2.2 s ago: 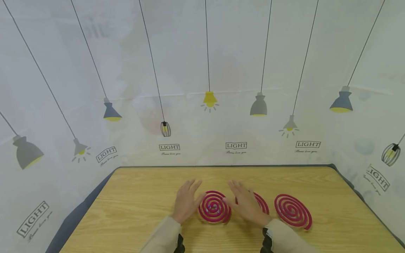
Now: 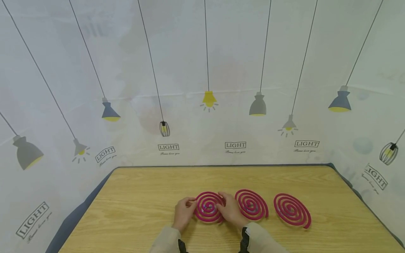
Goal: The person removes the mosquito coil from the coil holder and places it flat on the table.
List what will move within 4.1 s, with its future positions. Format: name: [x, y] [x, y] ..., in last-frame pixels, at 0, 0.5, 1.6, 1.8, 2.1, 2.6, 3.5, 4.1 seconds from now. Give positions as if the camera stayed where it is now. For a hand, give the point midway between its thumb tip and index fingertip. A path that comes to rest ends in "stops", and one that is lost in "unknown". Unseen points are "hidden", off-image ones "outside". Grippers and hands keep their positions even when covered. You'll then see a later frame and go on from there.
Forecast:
magenta spiral mosquito coil: [209, 207] [206, 207] [204, 207] [204, 206] [204, 206] [204, 203] [203, 190] [203, 187]
left hand: [198, 197] [194, 196] [193, 195] [193, 195] [193, 195] [191, 193] [191, 182] [192, 180]
right hand: [217, 196] [216, 197] [215, 197] [216, 196] [215, 195] [215, 193] [217, 181] [216, 178]

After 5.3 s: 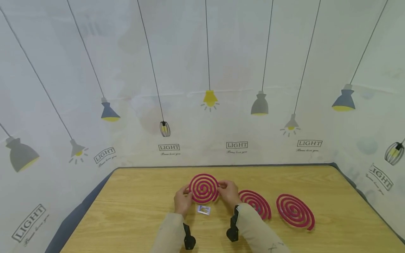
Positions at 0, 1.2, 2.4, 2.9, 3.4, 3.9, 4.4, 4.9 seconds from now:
left hand: [192, 185] [192, 190] [191, 191] [190, 191] [190, 189] [192, 186] [195, 185] [202, 186]

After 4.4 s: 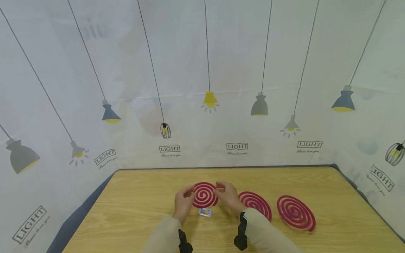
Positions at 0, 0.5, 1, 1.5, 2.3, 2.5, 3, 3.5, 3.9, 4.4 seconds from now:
magenta spiral mosquito coil: [254, 207] [254, 207] [254, 207] [254, 207] [254, 207] [254, 207] [253, 207] [252, 208] [249, 208] [244, 208]
small metal coil stand: hidden hidden hidden hidden hidden hidden [252, 210] [251, 210] [248, 211] [244, 211]
left hand: [196, 187] [202, 187] [215, 190] [229, 193] [236, 195] [237, 196] [238, 197] [237, 198] [234, 199] [229, 199]
right hand: [215, 184] [223, 184] [238, 185] [250, 185] [253, 190] [253, 191] [254, 194] [253, 195] stops

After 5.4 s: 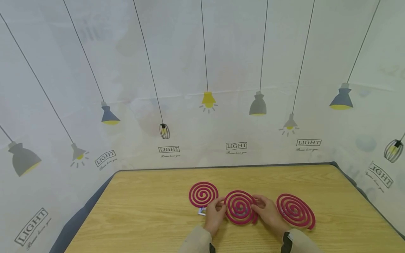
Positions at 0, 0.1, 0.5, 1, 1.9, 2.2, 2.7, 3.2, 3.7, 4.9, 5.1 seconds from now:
magenta spiral mosquito coil: [240, 207] [240, 208] [240, 207] [240, 206] [241, 201] [241, 199] [240, 195] [239, 192] [239, 190] stops
left hand: [225, 198] [225, 199] [225, 198] [224, 198] [225, 194] [225, 192] [225, 187] [224, 186] [223, 186] [222, 188] [223, 190]
right hand: [250, 197] [250, 197] [250, 197] [250, 196] [252, 192] [251, 191] [252, 188] [252, 186] [252, 183] [247, 183] [248, 184]

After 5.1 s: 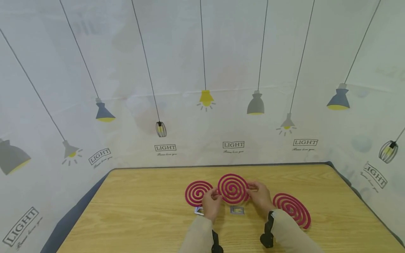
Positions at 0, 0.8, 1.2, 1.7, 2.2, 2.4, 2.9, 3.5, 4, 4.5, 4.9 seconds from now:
left hand: [220, 189] [222, 193] [223, 194] [223, 195] [223, 196] [223, 196] [223, 196] [224, 197] [223, 196] [222, 194] [224, 190]

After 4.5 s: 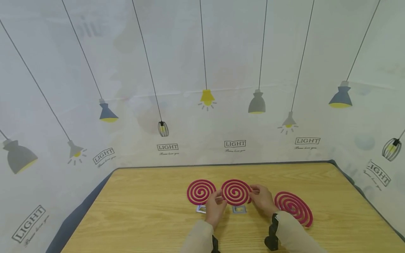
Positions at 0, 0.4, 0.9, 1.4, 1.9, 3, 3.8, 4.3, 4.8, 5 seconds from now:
magenta spiral mosquito coil: [293, 208] [293, 208] [293, 208] [293, 208] [293, 208] [293, 209] [286, 210] [280, 209] [275, 208] [275, 208]
small metal coil stand: hidden hidden hidden hidden hidden [291, 211] [285, 213] [279, 212] [274, 210] [274, 210]
left hand: [224, 193] [226, 189] [236, 189] [251, 192] [262, 193] [271, 205] [268, 204] [263, 203] [258, 201] [257, 200]
right hand: [249, 187] [249, 184] [253, 183] [265, 180] [281, 181] [293, 193] [285, 194] [283, 194] stops

